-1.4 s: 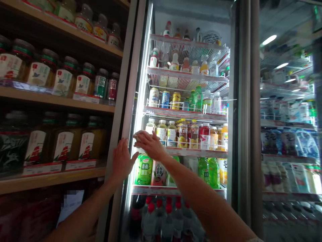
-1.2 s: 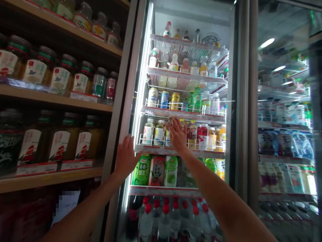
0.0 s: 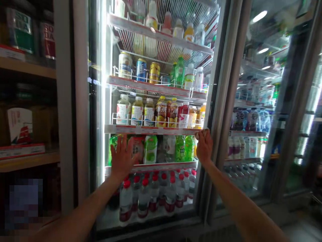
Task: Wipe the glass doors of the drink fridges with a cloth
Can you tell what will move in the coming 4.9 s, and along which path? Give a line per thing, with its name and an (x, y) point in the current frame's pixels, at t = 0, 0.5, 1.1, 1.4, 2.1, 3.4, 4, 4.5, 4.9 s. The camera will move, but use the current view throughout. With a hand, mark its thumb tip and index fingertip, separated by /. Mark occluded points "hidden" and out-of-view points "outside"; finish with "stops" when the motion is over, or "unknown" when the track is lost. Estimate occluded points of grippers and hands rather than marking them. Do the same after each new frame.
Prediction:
crumpled beige patterned cloth: (202, 135) (190, 151) (167, 153) (161, 164) (161, 159) (131, 163) (114, 140) (135, 153) (147, 143)
left hand: (137, 152)/(133, 139) (139, 166)/(137, 151) (142, 174)/(140, 158) (136, 176)/(138, 161) (126, 195)/(133, 179) (106, 172)/(107, 157) (95, 170)/(93, 155) (113, 165)/(114, 151) (134, 158)/(137, 145)
right hand: (199, 146)/(198, 137) (189, 160)/(186, 151) (164, 158)/(159, 153) (161, 169)/(155, 165) (159, 173)/(153, 166) (132, 165)/(126, 161) (113, 157)/(107, 153) (136, 158)/(131, 153) (150, 148)/(145, 139)

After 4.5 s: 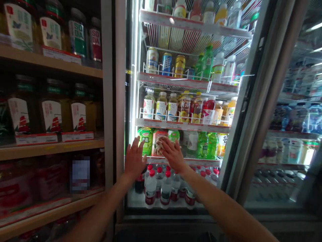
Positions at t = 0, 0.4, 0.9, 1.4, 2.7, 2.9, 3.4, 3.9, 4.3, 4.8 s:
crumpled beige patterned cloth: (162, 145) (174, 136) (186, 135) (178, 129) (170, 116) (159, 114) (177, 121) (176, 119) (183, 125) (169, 126)
left hand: (143, 154)/(144, 141) (162, 149)/(166, 137) (185, 141)/(191, 130) (176, 133)/(179, 126) (168, 120)/(172, 113) (161, 121)/(164, 112) (171, 124)/(175, 114) (168, 121)/(172, 113) (176, 127)/(181, 120) (163, 131)/(167, 122)
right hand: (163, 149)/(158, 145) (176, 141)/(172, 132) (185, 143)/(185, 133) (204, 134)/(209, 123) (204, 136)/(207, 127) (204, 132)/(207, 121) (201, 124)/(205, 112) stops

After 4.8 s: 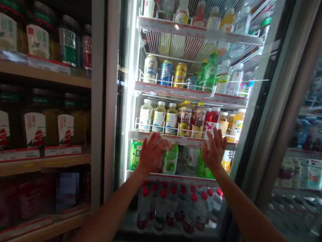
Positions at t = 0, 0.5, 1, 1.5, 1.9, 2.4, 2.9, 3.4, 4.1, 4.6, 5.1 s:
crumpled beige patterned cloth: (165, 144) (153, 140) (140, 133) (157, 143) (162, 139) (173, 144) (169, 130) (166, 129) (156, 127) (162, 138) (169, 150)
left hand: (159, 148)/(163, 139) (153, 148)/(155, 138) (146, 143)/(144, 131) (151, 147)/(154, 137) (159, 145)/(161, 134) (165, 144)/(169, 134) (169, 138)/(172, 129) (168, 140)/(171, 129) (159, 137)/(161, 127) (160, 145)/(162, 135) (158, 153)/(163, 145)

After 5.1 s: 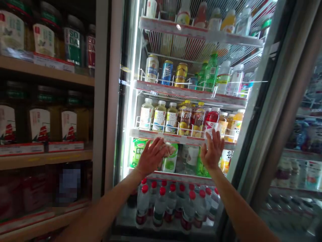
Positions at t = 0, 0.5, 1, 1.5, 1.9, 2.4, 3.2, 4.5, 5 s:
crumpled beige patterned cloth: (168, 148) (171, 144) (162, 133) (169, 141) (179, 142) (202, 145) (234, 149) (212, 157) (184, 159)
left hand: (157, 151)/(162, 142) (164, 147)/(169, 138) (161, 144)/(162, 133) (168, 148)/(169, 138) (180, 148)/(177, 136) (157, 152)/(160, 141) (157, 151)/(161, 141) unknown
right hand: (203, 143)/(206, 132) (203, 144)/(206, 132) (204, 144)/(208, 132) (170, 151)/(167, 140) (176, 149)/(178, 136) unknown

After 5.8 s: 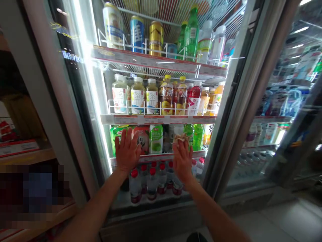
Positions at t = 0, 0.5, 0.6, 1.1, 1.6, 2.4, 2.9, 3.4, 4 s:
crumpled beige patterned cloth: (180, 141) (196, 138) (219, 137) (211, 146) (180, 152) (159, 162) (155, 145) (156, 134) (183, 130)
right hand: (181, 153)/(179, 141) (191, 149)/(191, 139) (202, 147)/(207, 136) (199, 156)/(202, 145) (182, 164)/(180, 153) (163, 168)/(154, 163) (155, 164)/(147, 157) (156, 153)/(148, 142) (179, 141)/(179, 128)

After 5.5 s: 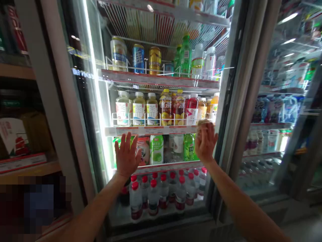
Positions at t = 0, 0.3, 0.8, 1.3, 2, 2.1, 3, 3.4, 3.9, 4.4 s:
crumpled beige patterned cloth: (204, 126) (174, 136) (197, 124) (193, 126) (197, 126) (184, 132) (185, 127) (173, 123) (142, 144) (145, 121)
left hand: (139, 149)/(137, 137) (140, 149)/(137, 137) (140, 149)/(137, 137) (139, 150)/(137, 138) (139, 150)/(137, 138) (139, 150)/(137, 138) (139, 151)/(137, 138) (136, 152)/(137, 139) (122, 147)/(115, 134) (119, 150)/(116, 136)
right hand: (193, 139)/(197, 127) (179, 143)/(176, 132) (184, 137)/(188, 124) (188, 138)/(191, 126) (189, 136)/(194, 125) (185, 139)/(186, 127) (176, 142)/(175, 129) (166, 140)/(163, 128) (148, 149)/(139, 140) (144, 142)/(135, 131)

